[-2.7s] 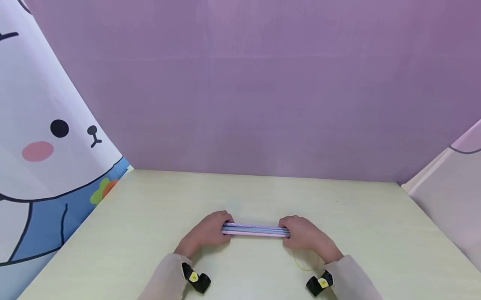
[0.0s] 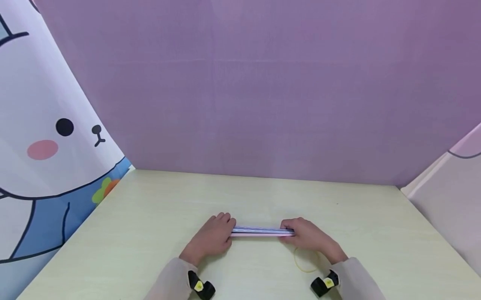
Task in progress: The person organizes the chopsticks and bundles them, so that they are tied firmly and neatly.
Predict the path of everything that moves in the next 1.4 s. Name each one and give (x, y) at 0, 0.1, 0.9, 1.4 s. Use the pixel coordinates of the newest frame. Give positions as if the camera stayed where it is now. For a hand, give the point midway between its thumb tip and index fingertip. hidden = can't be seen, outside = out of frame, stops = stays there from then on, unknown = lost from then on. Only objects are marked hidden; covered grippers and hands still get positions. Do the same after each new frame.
bunch of pastel chopsticks: (256, 232) (256, 232) (259, 216) (264, 212)
left hand: (229, 233) (229, 231) (228, 206) (229, 197)
right hand: (281, 240) (281, 240) (283, 226) (291, 219)

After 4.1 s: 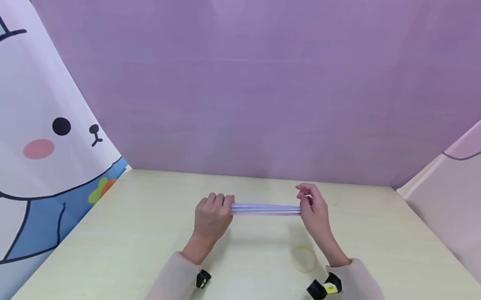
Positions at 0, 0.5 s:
right hand: (298, 193) (285, 198)

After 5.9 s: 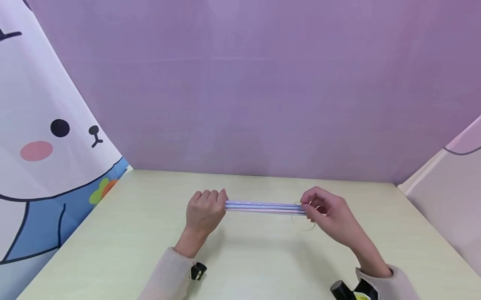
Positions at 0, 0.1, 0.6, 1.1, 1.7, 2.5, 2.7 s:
bunch of pastel chopsticks: (260, 207) (260, 207) (255, 201) (252, 196) (254, 197) (254, 199) (257, 206)
yellow rubber band: (303, 217) (301, 218) (283, 211) (277, 206) (279, 205) (280, 209) (285, 219)
left hand: (218, 192) (218, 192) (213, 191) (207, 190) (211, 190) (212, 189) (215, 191)
right hand: (302, 207) (298, 209) (281, 214) (278, 216) (279, 217) (282, 217) (286, 212)

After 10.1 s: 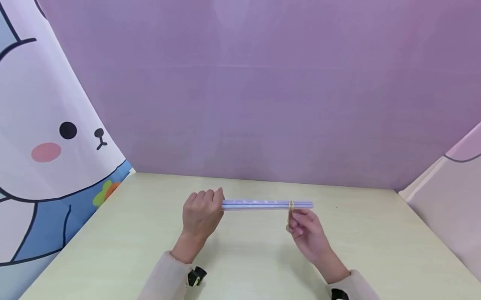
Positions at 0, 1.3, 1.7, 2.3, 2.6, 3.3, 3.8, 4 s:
right hand: (292, 215) (297, 204) (297, 204) (293, 209) (290, 211) (285, 215) (290, 212) (285, 213)

